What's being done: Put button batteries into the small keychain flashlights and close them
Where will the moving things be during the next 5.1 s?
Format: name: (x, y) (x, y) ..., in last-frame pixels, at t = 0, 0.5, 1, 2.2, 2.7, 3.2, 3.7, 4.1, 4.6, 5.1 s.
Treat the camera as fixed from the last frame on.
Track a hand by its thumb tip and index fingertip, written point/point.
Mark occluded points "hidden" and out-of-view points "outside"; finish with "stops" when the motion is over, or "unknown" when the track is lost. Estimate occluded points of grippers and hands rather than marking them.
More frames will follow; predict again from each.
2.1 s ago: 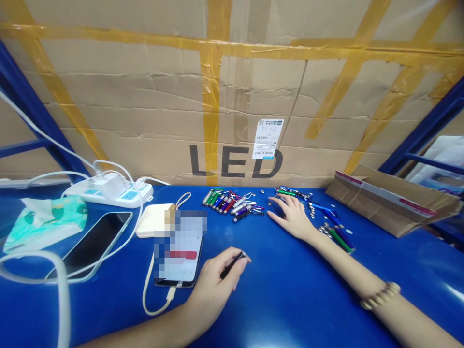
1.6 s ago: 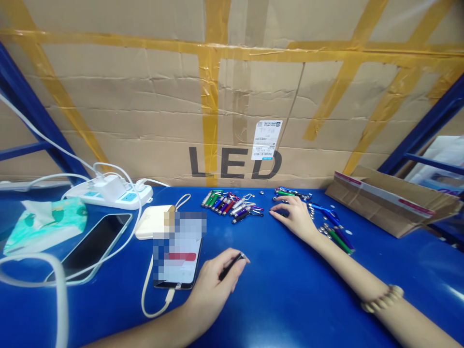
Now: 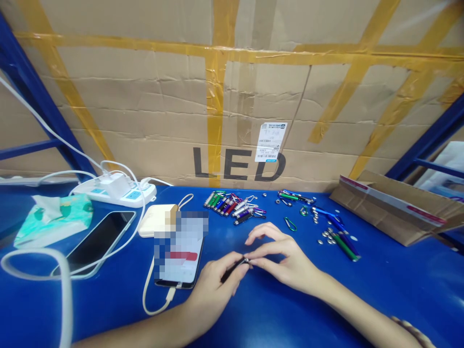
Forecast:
right hand: (250, 260)/(245, 261) (251, 261)/(247, 263) (252, 261)/(247, 265) (250, 271)/(249, 265) (278, 216)/(274, 209) (301, 210)/(301, 205) (280, 212)/(274, 201) (280, 211)/(274, 201) (274, 214)/(268, 209) (279, 216)/(274, 214)

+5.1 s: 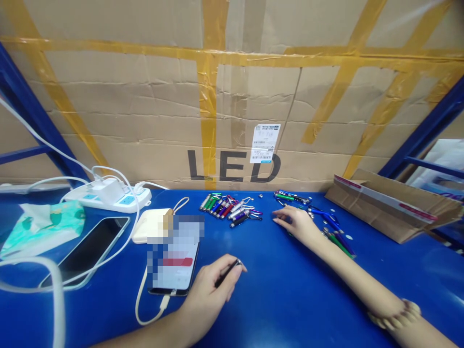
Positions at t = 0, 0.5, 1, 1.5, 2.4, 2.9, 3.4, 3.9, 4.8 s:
black keychain flashlight: (227, 273) (228, 273) (228, 273) (228, 273) (227, 274) (228, 273) (228, 273) (229, 274) (242, 288)
flashlight end cap with ring: (274, 219) (278, 225) (277, 221) (272, 225) (265, 230) (262, 234) (263, 235) (253, 253) (252, 286)
left hand: (241, 264)/(246, 275) (242, 264)/(247, 275) (242, 264)/(246, 276) (242, 264)/(246, 275) (241, 266)/(247, 274) (241, 266)/(247, 275) (241, 266)/(247, 275) (243, 269)/(250, 275) (249, 288)/(250, 294)
right hand: (274, 217)/(271, 216) (278, 223)/(280, 224) (279, 219)/(275, 220) (273, 223)/(265, 222) (268, 228)/(258, 228) (266, 236)/(260, 237) (264, 234)/(264, 236) (252, 252)/(252, 253) (252, 284)/(260, 298)

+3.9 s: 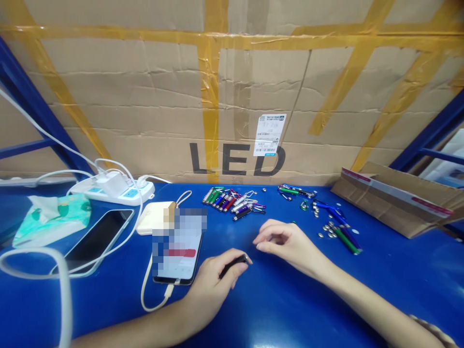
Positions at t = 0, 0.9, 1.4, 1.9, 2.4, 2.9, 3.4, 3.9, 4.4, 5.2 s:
black keychain flashlight: (232, 265) (244, 279) (245, 278) (236, 272) (236, 274) (238, 274) (237, 276) (232, 274) (220, 258) (219, 257)
flashlight end cap with ring: (256, 245) (255, 277) (254, 273) (248, 263) (249, 263) (251, 264) (250, 266) (243, 261) (225, 246) (224, 246)
black carabiner clip: hidden hidden hidden hidden hidden hidden hidden (312, 202) (244, 259) (239, 255)
left hand: (245, 261)/(252, 266) (251, 279)/(252, 284) (250, 278)/(252, 290) (248, 268)/(250, 277) (249, 269)/(249, 280) (248, 272)/(251, 280) (248, 273)/(251, 280) (245, 268)/(240, 281) (235, 248)/(227, 260) (234, 246)/(228, 268)
right hand: (255, 244)/(255, 245) (255, 275)/(263, 288) (251, 279)/(265, 304) (278, 214)/(276, 218) (325, 199)/(317, 196) (312, 205)/(315, 208) (313, 205)/(318, 207) (309, 202)/(316, 203) (245, 251)/(239, 254) (243, 258)/(232, 246)

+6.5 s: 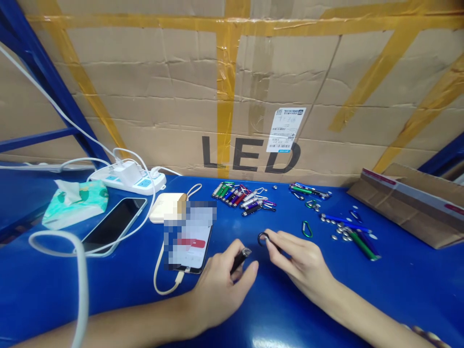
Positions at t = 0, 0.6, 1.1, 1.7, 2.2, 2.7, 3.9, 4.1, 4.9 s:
black keychain flashlight: (239, 260) (249, 262) (244, 256) (247, 215) stops
black carabiner clip: (265, 240) (258, 253) (257, 246) (264, 215) stops
black keychain flashlight: hidden hidden hidden hidden hidden hidden (304, 193) (285, 203) (250, 255)
left hand: (253, 259)/(244, 269) (245, 262)/(251, 270) (243, 256)/(249, 264) (239, 256)/(244, 227) (242, 258)/(253, 247) (244, 258)/(255, 254) (247, 257)/(259, 246) (249, 254)/(257, 240) (255, 257)/(261, 258)
right hand: (269, 246)/(256, 241) (267, 256)/(251, 247) (262, 250)/(251, 252) (271, 221)/(263, 210) (262, 229)/(255, 225) (326, 197)/(321, 190) (311, 197)/(308, 194) (294, 200)/(288, 198) (258, 258)/(251, 243)

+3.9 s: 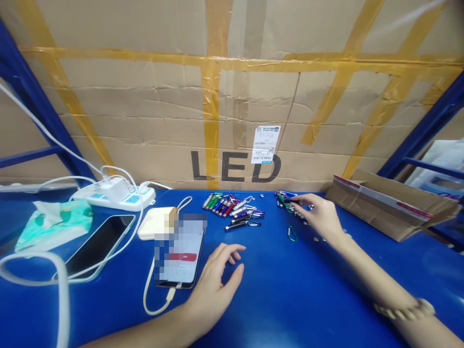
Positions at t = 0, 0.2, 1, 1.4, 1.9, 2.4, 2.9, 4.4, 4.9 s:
black keychain flashlight: (286, 200) (269, 210) (239, 263) (237, 262) (237, 264) (237, 263) (237, 264) (234, 263) (231, 264)
silver button battery: hidden hidden hidden hidden (286, 208) (286, 208) (290, 210) (244, 260) hidden
left hand: (237, 265)/(247, 253) (238, 262)/(246, 248) (243, 264)/(249, 265) (243, 264)/(247, 259) (244, 266)/(248, 262) (244, 266)/(248, 263) (244, 266)/(247, 263) (242, 261)/(249, 266) (244, 257)/(247, 270)
right hand: (291, 203)/(290, 201) (276, 207)/(272, 205) (245, 264)/(239, 250) (293, 204)/(289, 201) (288, 208)/(286, 209) (287, 209)/(285, 209) (292, 209)/(293, 212) (251, 265)/(244, 264) (280, 224)/(276, 223)

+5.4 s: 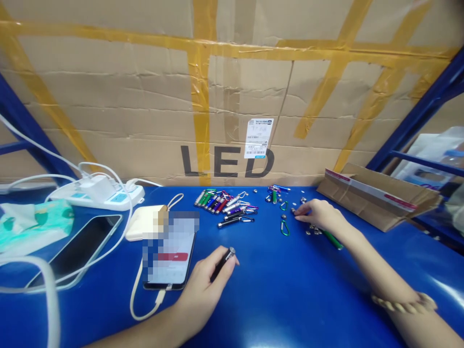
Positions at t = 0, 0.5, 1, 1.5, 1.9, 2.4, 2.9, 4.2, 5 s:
silver button battery: (294, 213) (292, 216) (251, 237) (233, 262) hidden hidden hidden hidden hidden
silver button battery: hidden hidden hidden hidden hidden hidden (293, 214) (243, 243) (236, 258)
left hand: (234, 255)/(238, 268) (221, 258)/(231, 263) (238, 266)/(242, 275) (239, 263)/(242, 273) (238, 262)/(241, 271) (238, 260)/(241, 272) (229, 259)/(236, 264) (239, 264)/(243, 275) (236, 261)/(240, 270)
right hand: (298, 218)/(296, 217) (293, 218)/(290, 217) (257, 237)/(251, 237) (249, 266)/(231, 262) (262, 241)/(253, 237) (306, 220)/(303, 217) (296, 215)/(295, 216) (247, 244)/(240, 243) (244, 263)/(235, 265)

